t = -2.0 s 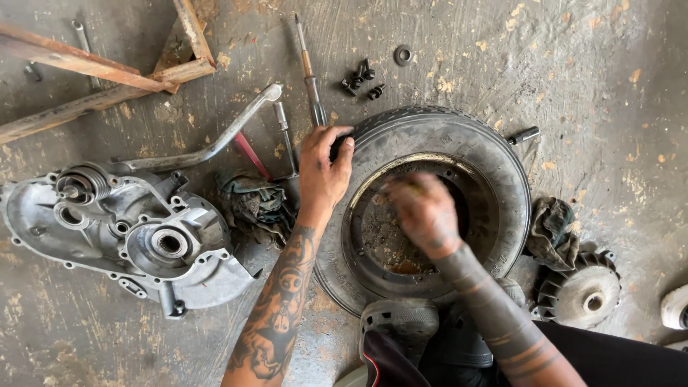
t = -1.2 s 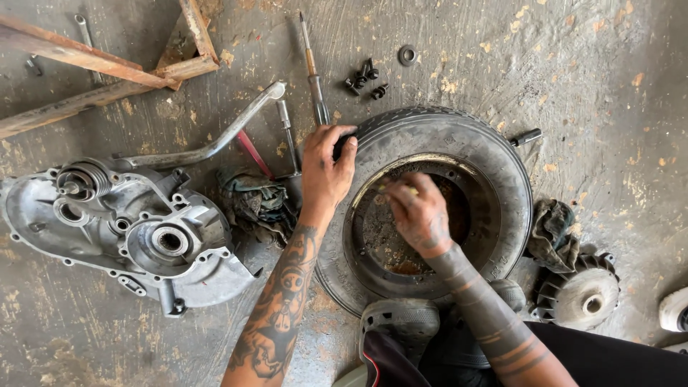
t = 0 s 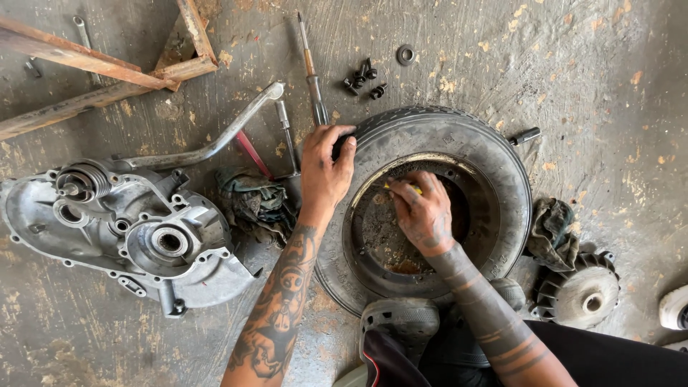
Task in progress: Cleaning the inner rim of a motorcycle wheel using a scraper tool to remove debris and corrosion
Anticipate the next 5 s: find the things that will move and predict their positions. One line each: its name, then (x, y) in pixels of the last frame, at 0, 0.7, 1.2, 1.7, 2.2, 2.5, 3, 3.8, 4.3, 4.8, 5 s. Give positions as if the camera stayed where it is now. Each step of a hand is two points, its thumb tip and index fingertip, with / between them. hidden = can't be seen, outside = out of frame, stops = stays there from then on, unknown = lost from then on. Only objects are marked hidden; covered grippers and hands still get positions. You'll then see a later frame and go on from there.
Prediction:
motorcycle wheel with black tire: (421, 212) (420, 212) (419, 212) (420, 213) (419, 214) (420, 214) (404, 216) (374, 200) (397, 251) (400, 233) (418, 245)
yellow-handled scraper knife: (413, 191) (399, 197) (400, 198) (403, 199) (416, 190) (401, 200) (623, 159) (637, 240) (498, 180) (505, 203) (513, 217)
left hand: (349, 141)/(353, 133) (351, 142)/(353, 131) (351, 142)/(353, 131) (352, 142)/(354, 131) (352, 143)/(355, 133) (353, 144)/(355, 132) (307, 210)/(285, 194) (323, 240)/(266, 218) (334, 293)/(275, 248) (320, 238)/(276, 186) (311, 209)/(290, 196)
right hand: (395, 191)/(392, 188) (385, 200)/(375, 191) (389, 202)/(375, 192) (388, 200)/(380, 194) (407, 191)/(409, 178) (388, 201)/(385, 193) (603, 159)/(629, 142) (623, 230)/(650, 215) (489, 176)/(496, 168) (496, 201)/(503, 195) (510, 219)/(509, 208)

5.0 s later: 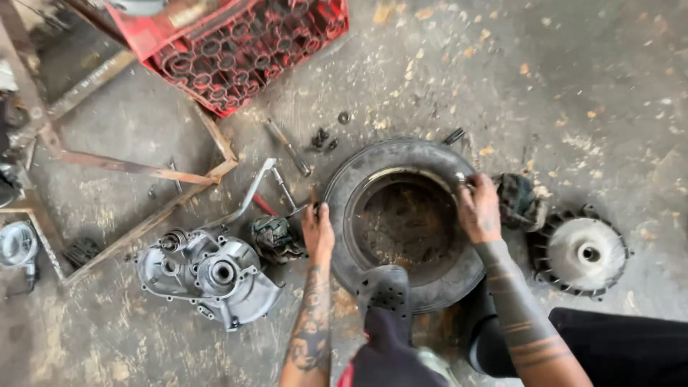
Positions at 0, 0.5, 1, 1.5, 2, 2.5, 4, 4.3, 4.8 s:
motorcycle wheel with black tire: (406, 224) (413, 218) (415, 214) stops
yellow-handled scraper knife: (468, 186) (406, 181) (400, 187) (408, 183) (404, 188) (399, 190) (410, 186) (408, 183) (411, 188)
left hand: (326, 208)/(315, 206) (332, 197)/(322, 192) (337, 191)/(327, 188) (338, 192)/(328, 189) (338, 192)/(329, 191) stops
right hand: (462, 186)/(466, 181) (399, 185)/(400, 173) (396, 188)/(395, 179) (403, 185)/(403, 175) (401, 191)/(400, 182) (396, 191)/(393, 184) (408, 189)/(409, 180) (405, 185)/(405, 174) (409, 195)/(410, 185)

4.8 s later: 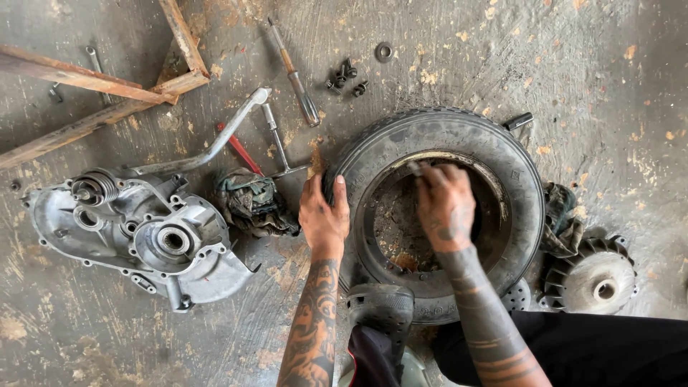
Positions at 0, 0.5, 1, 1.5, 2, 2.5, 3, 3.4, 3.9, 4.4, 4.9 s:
yellow-handled scraper knife: (424, 176) (442, 173) (428, 174) (417, 187) (406, 189) (407, 187) (409, 185) (415, 179) (413, 182) (418, 179) (431, 172)
right hand: (420, 184)/(423, 173) (435, 177)/(440, 167) (422, 175)/(422, 166) (400, 189)/(394, 185) (393, 192)/(389, 186) (394, 185)/(393, 178) (393, 187)/(390, 180) (408, 177)/(408, 170) (400, 179)/(403, 173) (409, 176)/(413, 169) (421, 169)/(426, 163)

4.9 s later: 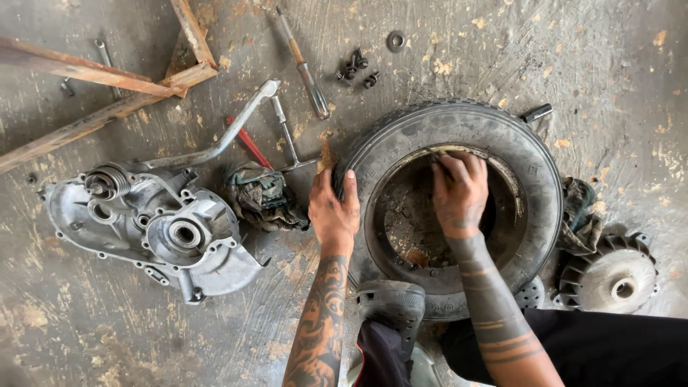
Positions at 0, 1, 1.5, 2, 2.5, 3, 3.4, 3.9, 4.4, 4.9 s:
motorcycle wheel with black tire: (449, 209) (447, 208) (445, 210) (434, 198) stops
yellow-handled scraper knife: (444, 167) (421, 176) (421, 182) (420, 169) (419, 175) (412, 176) (422, 171) (418, 172) (414, 171) (411, 173)
left hand: (350, 174)/(336, 169) (349, 172)/(333, 167) (346, 176)/(331, 170) (332, 169)/(324, 165) (328, 177)/(325, 166) (330, 177)/(327, 165) (327, 172)/(321, 166) stops
right hand: (433, 164)/(439, 158) (409, 174)/(414, 170) (404, 178)/(413, 168) (409, 160)/(416, 151) (411, 162)/(413, 156) (407, 166)/(403, 161) (418, 163)/(412, 158) (413, 164)/(404, 159) (407, 164)/(407, 158) (403, 166)/(406, 164)

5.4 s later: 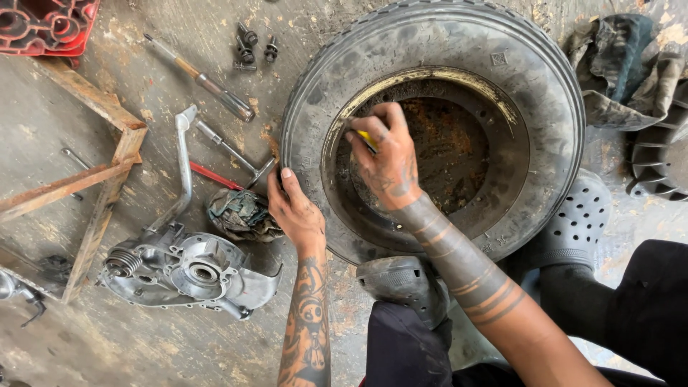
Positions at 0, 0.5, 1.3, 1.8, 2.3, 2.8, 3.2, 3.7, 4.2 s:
yellow-handled scraper knife: (365, 139) (358, 150) (364, 148) (363, 148) (363, 151) (362, 154) (369, 146) (382, 162) (400, 179)
right hand: (351, 131)/(352, 130) (342, 145)/(346, 140) (345, 141)/(349, 136) (345, 141)/(348, 137) (346, 144)/(347, 142) (346, 149)/(346, 147) (352, 146)/(353, 141) (352, 158)/(348, 158) (342, 178)/(342, 173)

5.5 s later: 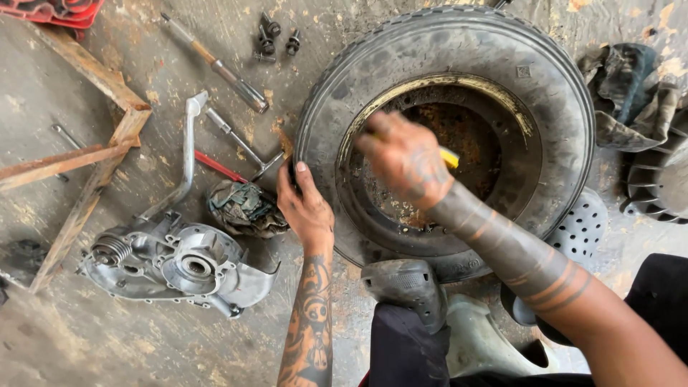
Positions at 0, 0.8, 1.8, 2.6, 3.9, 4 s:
right hand: (366, 146)/(363, 148) (358, 163)/(359, 145) (368, 145)/(356, 146) (370, 137)/(372, 142) (362, 152)/(362, 153) (365, 142)/(367, 145)

